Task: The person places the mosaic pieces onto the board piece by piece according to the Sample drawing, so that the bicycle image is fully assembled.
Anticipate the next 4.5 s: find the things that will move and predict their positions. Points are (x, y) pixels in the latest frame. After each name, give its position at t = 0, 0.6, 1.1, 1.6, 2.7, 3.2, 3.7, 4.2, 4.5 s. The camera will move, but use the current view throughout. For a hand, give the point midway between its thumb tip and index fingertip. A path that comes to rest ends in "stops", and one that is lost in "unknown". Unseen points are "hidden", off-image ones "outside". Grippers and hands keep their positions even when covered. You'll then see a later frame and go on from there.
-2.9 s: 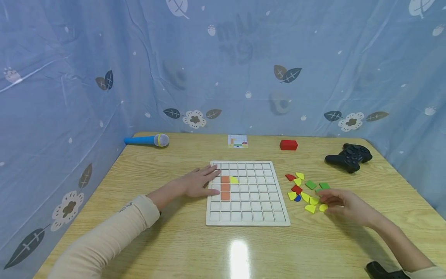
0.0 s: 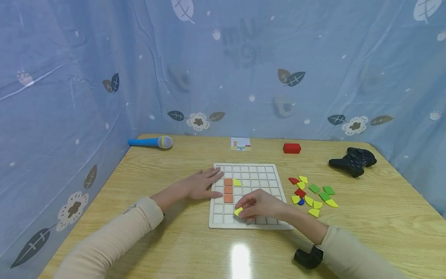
yellow quarter-circle mosaic piece: (238, 211) (227, 214) (221, 214) (218, 215) hidden (219, 216) stops
right hand: (238, 213) (227, 215) (221, 216) (220, 218) (213, 214) (225, 207) (258, 200) (290, 192) (305, 190)

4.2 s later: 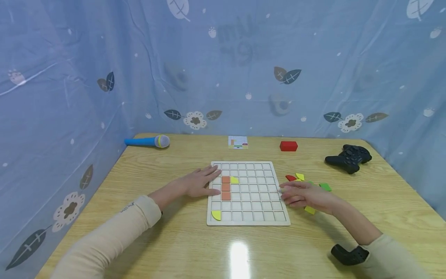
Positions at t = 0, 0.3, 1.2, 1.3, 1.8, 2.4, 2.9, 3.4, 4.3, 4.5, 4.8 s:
yellow quarter-circle mosaic piece: (310, 210) (310, 210) (310, 210) (310, 210) (306, 214) (302, 214) (304, 210) (292, 201) (248, 195) (242, 194) (235, 198)
right hand: (286, 189) (302, 187) (312, 197) (310, 200) (304, 213) (299, 213) (301, 211) (292, 202) (250, 196) (244, 194) (236, 196)

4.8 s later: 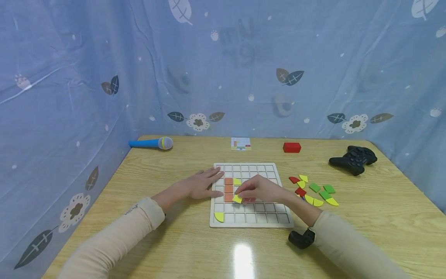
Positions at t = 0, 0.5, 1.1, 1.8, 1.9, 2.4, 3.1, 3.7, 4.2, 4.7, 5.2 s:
yellow quarter-circle mosaic piece: (238, 199) (225, 205) (220, 208) stops
right hand: (238, 197) (224, 201) (219, 201) (217, 197) (216, 197) (216, 198) (241, 190) (281, 180) (310, 176) (330, 180) (336, 190)

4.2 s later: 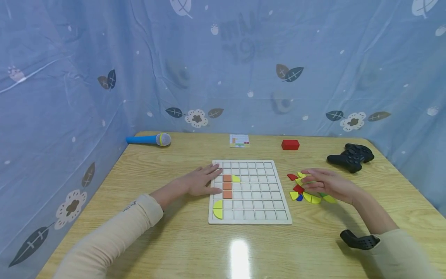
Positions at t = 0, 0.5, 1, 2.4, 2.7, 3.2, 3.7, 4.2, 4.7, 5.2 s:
yellow quarter-circle mosaic piece: (330, 199) (330, 199) (330, 199) (330, 196) (331, 196) (331, 196) (333, 195) (336, 192) (314, 191) (285, 189)
right hand: (308, 173) (328, 178) (334, 188) (332, 193) (333, 193) (333, 193) (333, 194) (337, 190) (317, 191) (288, 187)

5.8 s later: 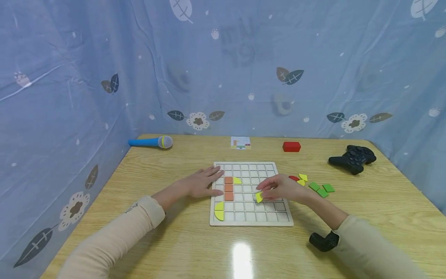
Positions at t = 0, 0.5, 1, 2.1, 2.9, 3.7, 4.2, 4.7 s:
yellow quarter-circle mosaic piece: (259, 198) (241, 203) (231, 206) stops
right hand: (262, 194) (240, 198) (228, 201) (230, 198) (282, 197) (306, 207) (320, 206) (330, 197)

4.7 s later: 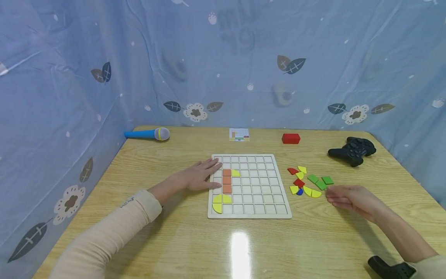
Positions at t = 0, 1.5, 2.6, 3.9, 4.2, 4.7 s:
yellow quarter-circle mosaic piece: (316, 194) (316, 197) (293, 189) (244, 204) (236, 206) (230, 210)
right hand: (329, 191) (316, 197) (296, 191) (245, 203) (237, 205) (229, 207)

